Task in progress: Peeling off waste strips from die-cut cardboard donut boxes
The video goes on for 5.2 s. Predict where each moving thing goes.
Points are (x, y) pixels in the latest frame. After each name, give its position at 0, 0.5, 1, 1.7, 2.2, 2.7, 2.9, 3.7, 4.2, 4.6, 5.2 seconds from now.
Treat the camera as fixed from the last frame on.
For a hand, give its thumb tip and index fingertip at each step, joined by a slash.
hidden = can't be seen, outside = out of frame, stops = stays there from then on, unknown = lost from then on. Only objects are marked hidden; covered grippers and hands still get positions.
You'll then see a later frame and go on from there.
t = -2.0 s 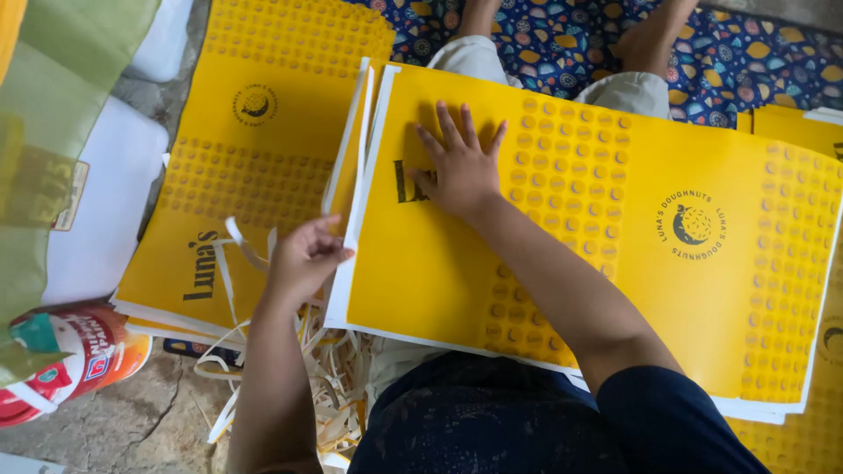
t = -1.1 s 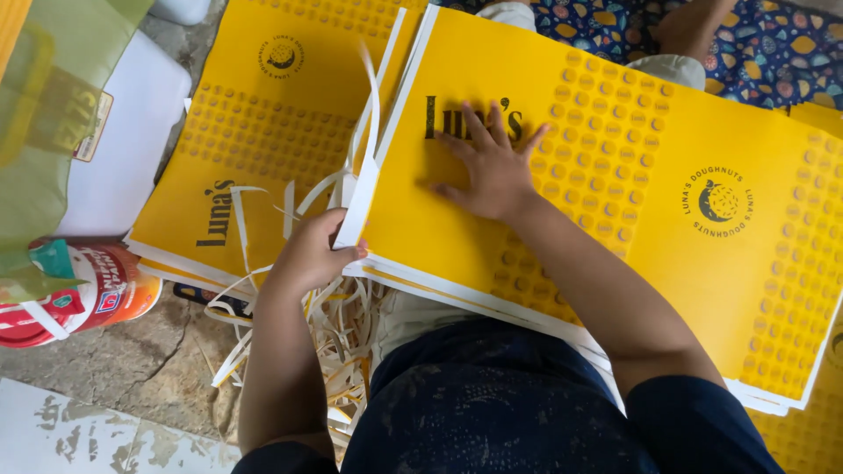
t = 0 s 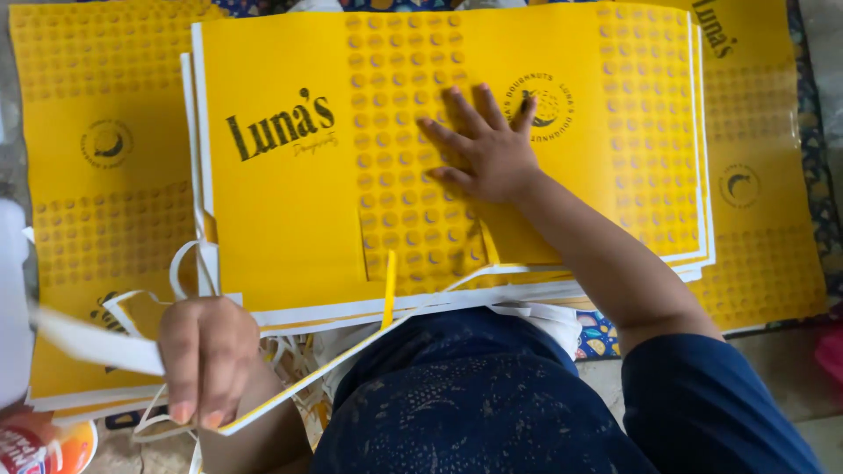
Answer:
yellow die-cut donut box sheet: (468, 145) (456, 138) (462, 142) (430, 133) (412, 121) (415, 122) (402, 124) (405, 126) (407, 126) (402, 126) (397, 104)
long white cardboard waste strip: (369, 340) (395, 269) (447, 225) (406, 261) (421, 243) (439, 216) (453, 192) (431, 266) (433, 264) (431, 283) (438, 247)
left hand: (178, 401)/(184, 419) (303, 209)/(357, 161) (412, 269)/(365, 181) (363, 265)/(329, 189) (471, 257)/(457, 193) (472, 257)/(459, 192) (467, 260)/(450, 197) (458, 261)/(448, 195) (465, 263)/(450, 197) (460, 263)/(445, 198) (451, 253)/(447, 197)
right hand: (433, 173)/(424, 119) (487, 262)/(477, 198) (501, 239)/(495, 233) (534, 251)/(543, 216) (535, 247)/(528, 231) (598, 240)/(639, 192) (644, 239)/(656, 208) (712, 169)/(681, 165) (654, 164)/(666, 159) (627, 103)/(629, 125) (655, 47)/(653, 80)

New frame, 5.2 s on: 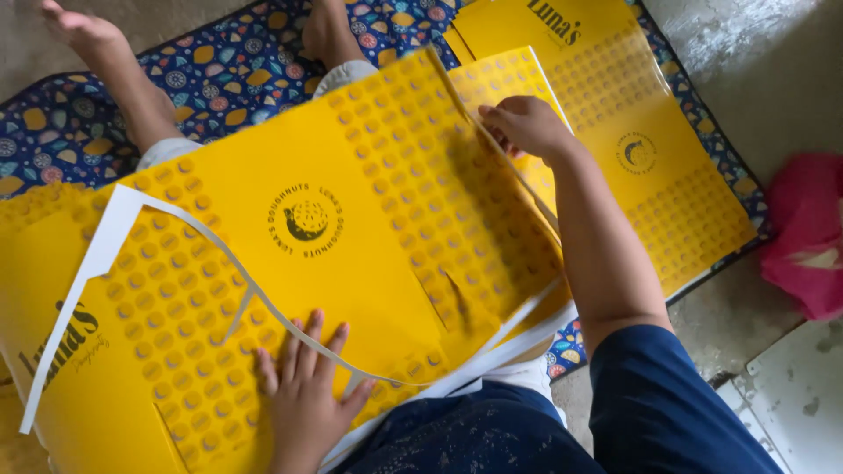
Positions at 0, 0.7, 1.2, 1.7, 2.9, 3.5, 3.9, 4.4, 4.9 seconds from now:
yellow die-cut donut box sheet: (245, 279) (230, 276) (241, 300) (237, 323) (236, 328) (225, 333) (225, 333) (225, 333) (233, 335)
long white cardboard waste strip: (358, 374) (344, 391) (356, 375) (359, 326) (262, 357) (271, 415) (289, 319) (162, 302) (197, 415)
left hand: (372, 378)/(344, 327) (374, 400)/(329, 327) (361, 417)/(320, 339) (162, 255)/(83, 215) (225, 243)/(215, 237) (303, 328)/(317, 320) (322, 310)/(329, 319) (162, 316)/(188, 313) outside
right hand: (482, 109)/(495, 136) (480, 57)/(490, 45) (293, 318)/(285, 272) (306, 345)/(254, 299) (328, 356)/(281, 362) (257, 285)/(260, 296) (288, 151)/(311, 159) (493, 25)/(488, 13) outside/(338, 473)

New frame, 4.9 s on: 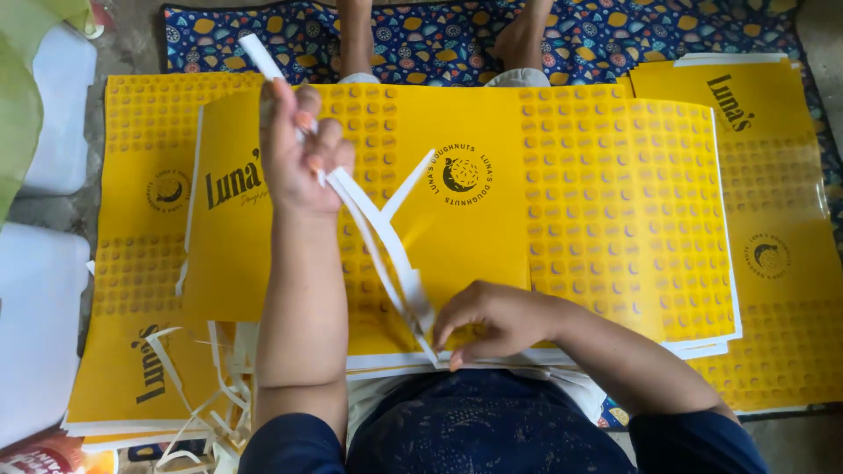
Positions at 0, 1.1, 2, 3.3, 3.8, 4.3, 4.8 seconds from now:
long white cardboard waste strip: (382, 237) (319, 247) (409, 250) (482, 182) (500, 221) (404, 195) (408, 229)
left hand: (268, 91)/(285, 97) (99, 131)/(130, 107) (345, 125)/(373, 145) (390, 185)/(416, 199) (484, 239)/(489, 216) (378, 169)/(402, 175) (371, 168)/(389, 168)
right hand: (451, 364)/(437, 351) (444, 375)/(439, 378) (474, 266)/(452, 272) (517, 205)/(515, 218) (497, 250)/(503, 237) (427, 239)/(428, 213) (420, 259)/(431, 232)

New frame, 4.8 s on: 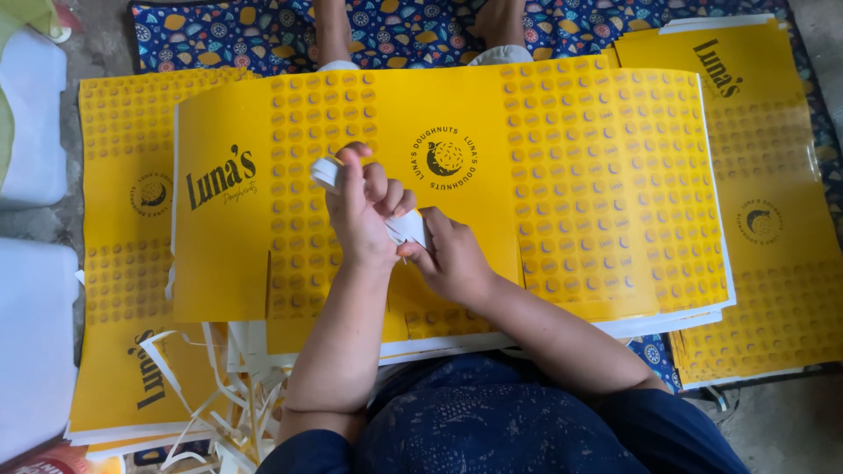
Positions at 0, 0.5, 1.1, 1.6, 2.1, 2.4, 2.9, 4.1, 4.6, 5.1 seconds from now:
yellow die-cut donut box sheet: (379, 194) (379, 194) (379, 194) (379, 194) (379, 194) (379, 194) (379, 194) (403, 201) (403, 196) (404, 192)
long white cardboard waste strip: (389, 219) (380, 232) (384, 244) (385, 225) (218, 439) (249, 457) (253, 457) hidden hidden hidden
left hand: (345, 158)/(364, 157) (300, 161)/(338, 190) (311, 170)/(345, 199) (343, 195)/(352, 191) outside/(189, 450) (306, 473)/(234, 462) (304, 452)/(226, 466) (406, 296)/(349, 233) stops
right hand: (404, 248)/(415, 220) (413, 267)/(394, 264) (412, 275)/(409, 296) (450, 235)/(452, 248) (238, 382)/(223, 396) (260, 458)/(230, 444) (292, 458)/(236, 426) (571, 250)/(582, 201) (669, 175)/(692, 135) (644, 177)/(668, 153)

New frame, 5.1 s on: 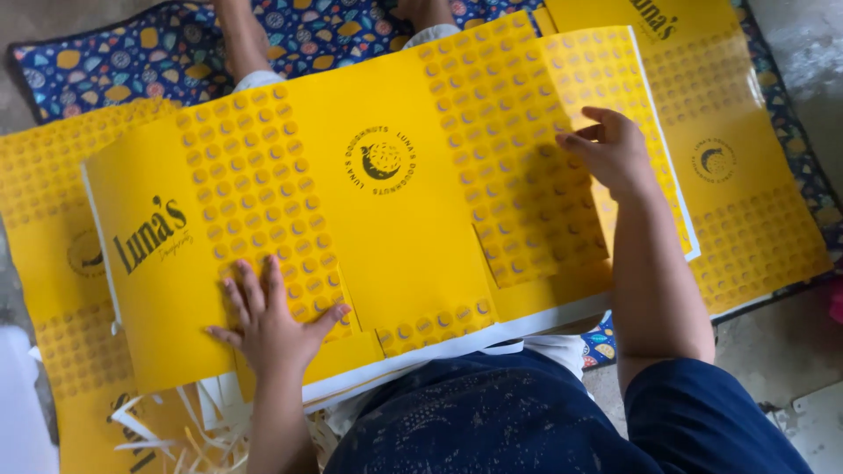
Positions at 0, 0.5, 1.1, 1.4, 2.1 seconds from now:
yellow die-cut donut box sheet: (321, 204) (335, 191) (354, 184) (354, 182) (362, 202)
left hand: (340, 309)/(271, 257) (456, 334)/(447, 274) (477, 383)/(500, 354) (434, 234)/(389, 169) (127, 288)/(62, 304)
right hand: (564, 144)/(586, 113) (592, 159)/(612, 131) (588, 155)/(604, 132) (590, 153)/(604, 131) (599, 169)/(616, 153)

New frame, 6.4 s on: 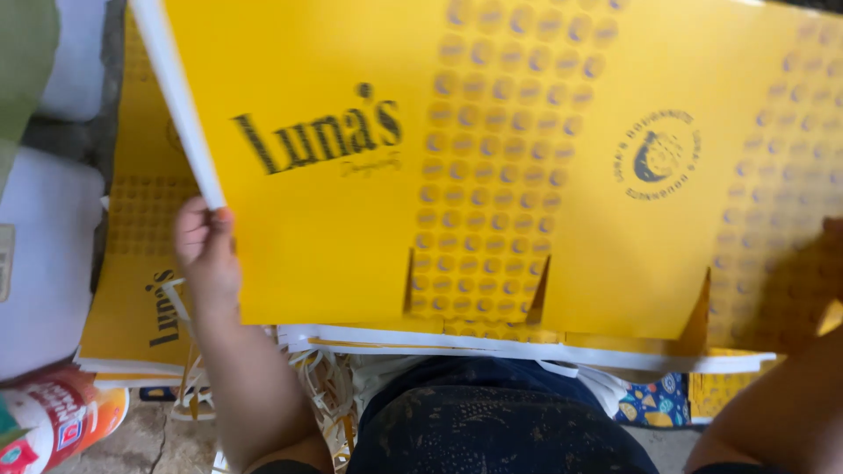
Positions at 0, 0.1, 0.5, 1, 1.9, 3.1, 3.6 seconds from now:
yellow die-cut donut box sheet: (580, 165) (561, 159) (537, 164) (508, 161) (503, 168) (454, 153) (474, 166)
left hand: (225, 214)/(217, 203) (203, 211)/(194, 196) (187, 204)/(179, 191) (201, 199)/(192, 185) (209, 205)/(206, 188) unknown

